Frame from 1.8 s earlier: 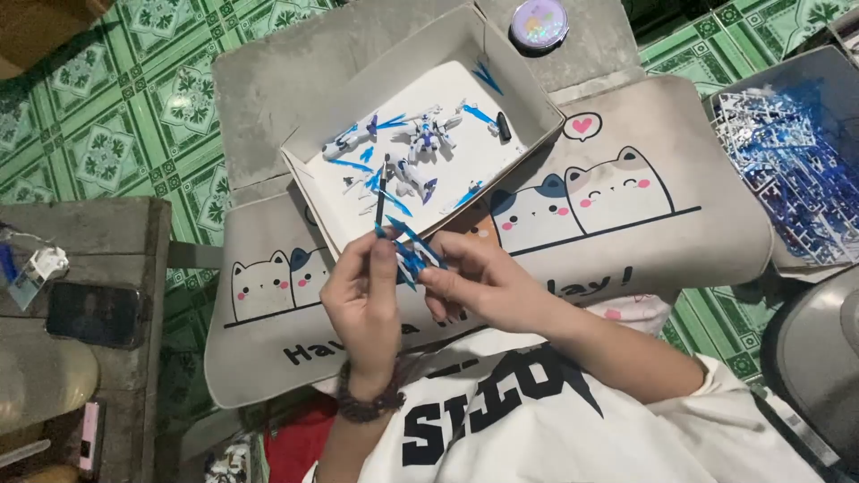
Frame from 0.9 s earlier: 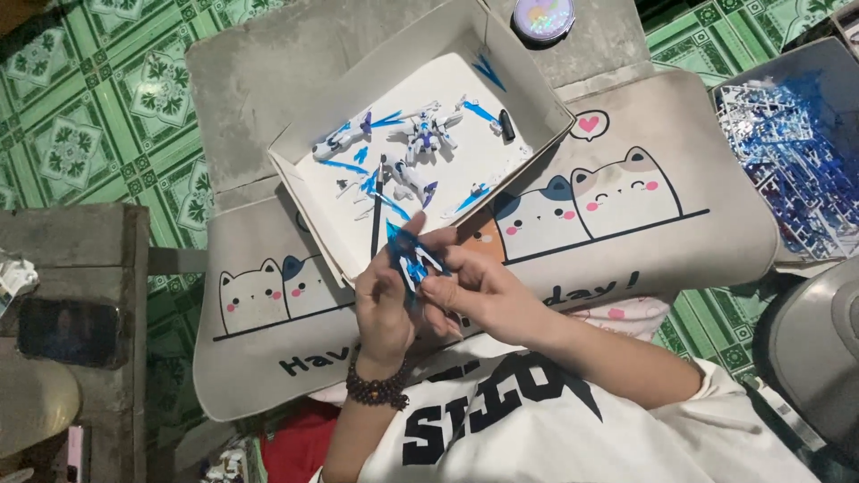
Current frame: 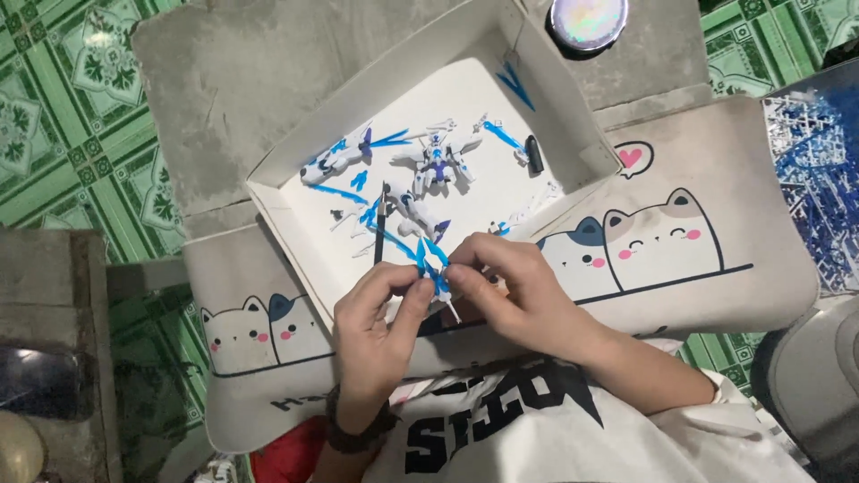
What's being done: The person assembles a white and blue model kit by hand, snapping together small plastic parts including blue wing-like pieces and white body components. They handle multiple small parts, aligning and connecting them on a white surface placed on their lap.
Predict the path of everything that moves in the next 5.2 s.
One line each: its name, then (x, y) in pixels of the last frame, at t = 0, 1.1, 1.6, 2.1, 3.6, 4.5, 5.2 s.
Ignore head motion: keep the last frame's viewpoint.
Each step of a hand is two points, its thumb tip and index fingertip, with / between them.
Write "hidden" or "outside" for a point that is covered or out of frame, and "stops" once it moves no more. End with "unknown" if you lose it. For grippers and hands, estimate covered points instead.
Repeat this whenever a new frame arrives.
blue and white wing assembly: (434, 270) (431, 265) (429, 266) (452, 136) (484, 122) hidden hidden
long translucent blue blade piece: (338, 193) (338, 193) (338, 193) (338, 193) hidden (370, 134) (371, 136)
left hand: (428, 288)/(428, 284) (432, 291)/(436, 287) (432, 292)/(437, 290) (314, 239)/(319, 205) (330, 192)/(331, 180) (336, 239)/(326, 233) (342, 231)/(336, 221)
right hand: (451, 276)/(457, 287) (453, 282)/(456, 286) (450, 285)/(453, 291) (472, 141)/(474, 135) (331, 177)/(352, 167) (377, 106)/(367, 102) (390, 114)/(364, 109)

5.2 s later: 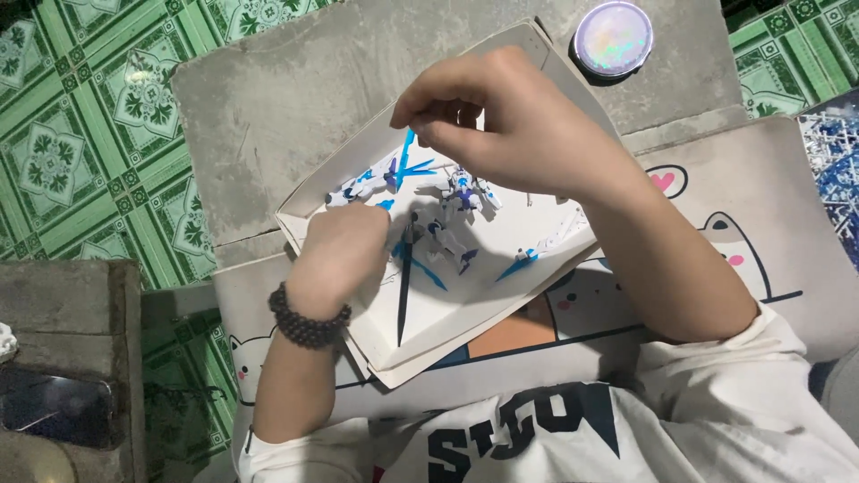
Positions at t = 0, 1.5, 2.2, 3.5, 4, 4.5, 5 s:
long translucent blue blade piece: (404, 156) (345, 107) (325, 123) (316, 141) (318, 143) (315, 157) (321, 156)
small white plastic part: hidden (350, 196) (355, 138) (328, 146) (337, 150) (344, 162) (351, 165)
left hand: (372, 247)/(367, 237) (319, 190)/(333, 200) (357, 151)/(300, 101) (354, 157)/(311, 122) (346, 159)/(287, 110) (363, 170)/(282, 108) (362, 178)/(303, 126)
right hand: (426, 134)/(402, 130) (434, 126)/(420, 73) (405, 160)/(385, 109) (412, 174)/(379, 127) (412, 177)/(380, 130) (417, 192)/(387, 157) (417, 193)/(390, 164)

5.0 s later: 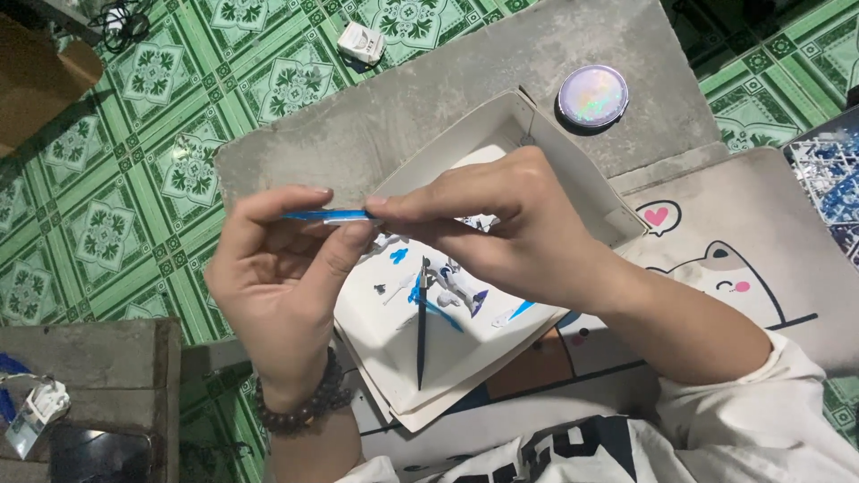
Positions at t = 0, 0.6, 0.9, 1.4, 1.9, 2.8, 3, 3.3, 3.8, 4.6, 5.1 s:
long translucent blue blade piece: (329, 215) (349, 169) (339, 172) (337, 179) (336, 184) (337, 194) (337, 196) (338, 192) (333, 199) stops
small white plastic part: (346, 221) (294, 209) (331, 209) (349, 206) (340, 200) (338, 204) (339, 206) (345, 207) (336, 210) stops
left hand: (361, 230)/(312, 194) (312, 210)/(284, 200) (347, 224)/(323, 193) (353, 224)/(327, 209) (342, 219)/(319, 202) (345, 222)/(322, 196) (349, 224)/(326, 207) (353, 223)/(336, 213) (340, 226)/(321, 216) (342, 227)/(323, 217) (347, 231)/(331, 220)
right hand: (404, 239)/(376, 219) (407, 212)/(386, 166) (407, 208)/(385, 172) (401, 212)/(388, 194) (385, 231)/(372, 212) (381, 251)/(354, 198) (377, 248)/(351, 213) (381, 248)/(353, 213) (385, 263)/(351, 214) (406, 261)/(346, 214) (396, 262)/(346, 219)

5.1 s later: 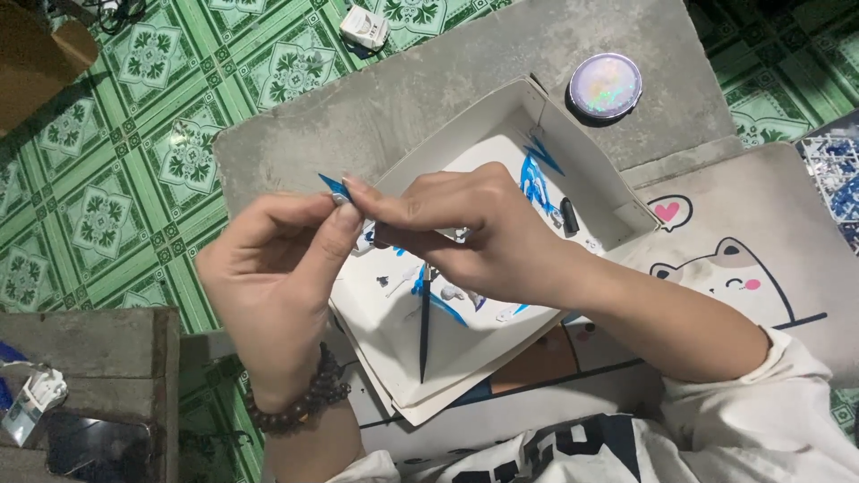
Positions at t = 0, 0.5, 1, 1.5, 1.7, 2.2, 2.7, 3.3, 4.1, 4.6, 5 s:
long translucent blue blade piece: (337, 186) (339, 196) (346, 218) (348, 247) (354, 254) (365, 266) (378, 275) (368, 268) (390, 291) (383, 257) (372, 283)
small white plastic part: (340, 199) (342, 208) (342, 234) (356, 253) (357, 260) (364, 276) (364, 278) (363, 280) (373, 306) (368, 261) (382, 285)
left hand: (352, 219)/(336, 207) (351, 228)/(335, 217) (347, 244)/(311, 191) (348, 264)/(326, 239) (353, 267)/(331, 252) (359, 287)/(337, 267) (371, 295)/(354, 279) (344, 303)/(322, 277) (353, 331)/(352, 298) (338, 272)/(319, 255) (398, 292)/(368, 261)
right hand: (401, 252)/(351, 207) (401, 255)/(350, 216) (415, 256)/(354, 214) (395, 259)/(368, 233) (389, 255)/(370, 236) (392, 256)/(374, 247) (401, 248)/(385, 253) (411, 290)/(383, 244) (412, 285)/(405, 275) (422, 265)/(411, 251) (428, 265)/(429, 265)

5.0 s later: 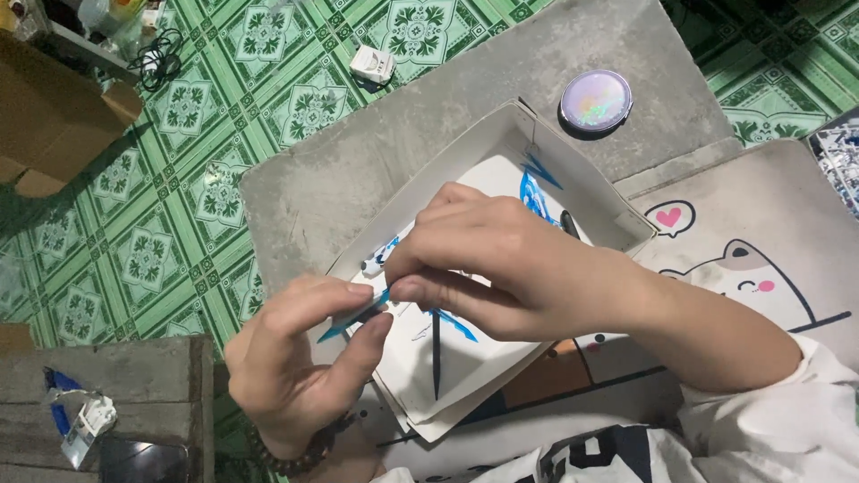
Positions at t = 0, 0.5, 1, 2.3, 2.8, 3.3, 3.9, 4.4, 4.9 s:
long translucent blue blade piece: (356, 315) (356, 314) (381, 313) (384, 363) (366, 330) (365, 313) (378, 339) (382, 341) (376, 356)
small white plastic part: (365, 317) (352, 307) (378, 302) hidden (346, 300) (372, 303) (374, 297) (391, 296) (395, 319)
left hand: (387, 319)/(354, 293) (289, 337)/(312, 289) (367, 310)/(368, 269) (378, 290)/(355, 259) (319, 263)/(311, 236) (333, 283)/(328, 248) (331, 275)/(311, 233) (374, 280)/(382, 252) (373, 328)/(371, 330)
right hand: (403, 296)/(404, 296) (408, 287)/(408, 291) (413, 297)/(423, 304) (419, 342)/(440, 363) (412, 310)/(418, 316) (409, 282)/(423, 297) (414, 311)/(442, 322) (419, 302)/(446, 318) (422, 312)/(444, 331)

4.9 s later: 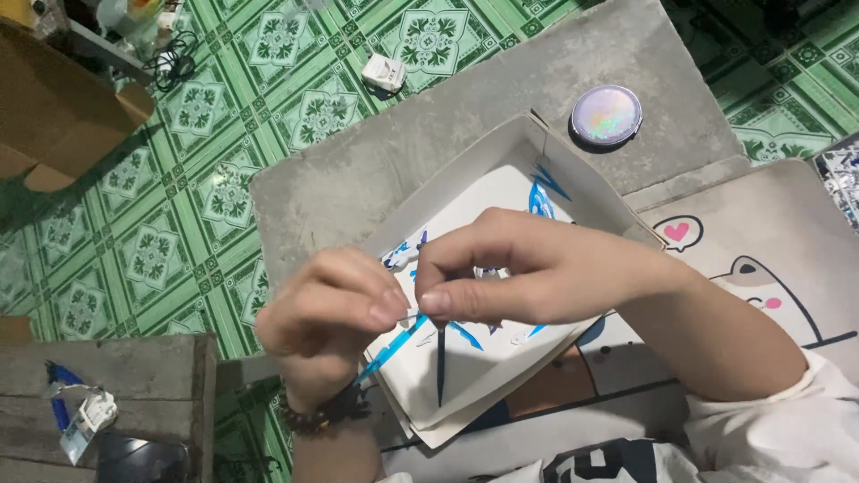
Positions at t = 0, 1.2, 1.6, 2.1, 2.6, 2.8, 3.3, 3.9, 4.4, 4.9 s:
long translucent blue blade piece: (391, 347) (394, 338) (397, 341) (409, 318) (407, 299) (407, 297) (406, 285) (399, 274) (393, 287) (386, 300)
small white plastic part: (409, 313) (405, 311) (403, 315) (399, 306) (403, 292) (397, 293) (400, 277) (377, 273) (383, 285) (383, 287)
left hand: (387, 321)/(386, 322) (376, 328)/(301, 234) (392, 338)/(329, 229) (399, 329)/(408, 308) (393, 321)/(388, 301) (395, 319)/(375, 276) (398, 308)/(385, 283) (374, 284)/(375, 284) (397, 303)/(395, 292) (394, 292)/(366, 283)
right hand: (437, 306)/(457, 326) (437, 316)/(452, 326) (433, 316)/(455, 329) (422, 303)/(448, 319) (420, 284)/(437, 298) (419, 284)/(431, 295) (421, 273)/(425, 285) (405, 299)/(399, 257) (402, 263)/(393, 263) (403, 264)/(394, 264)

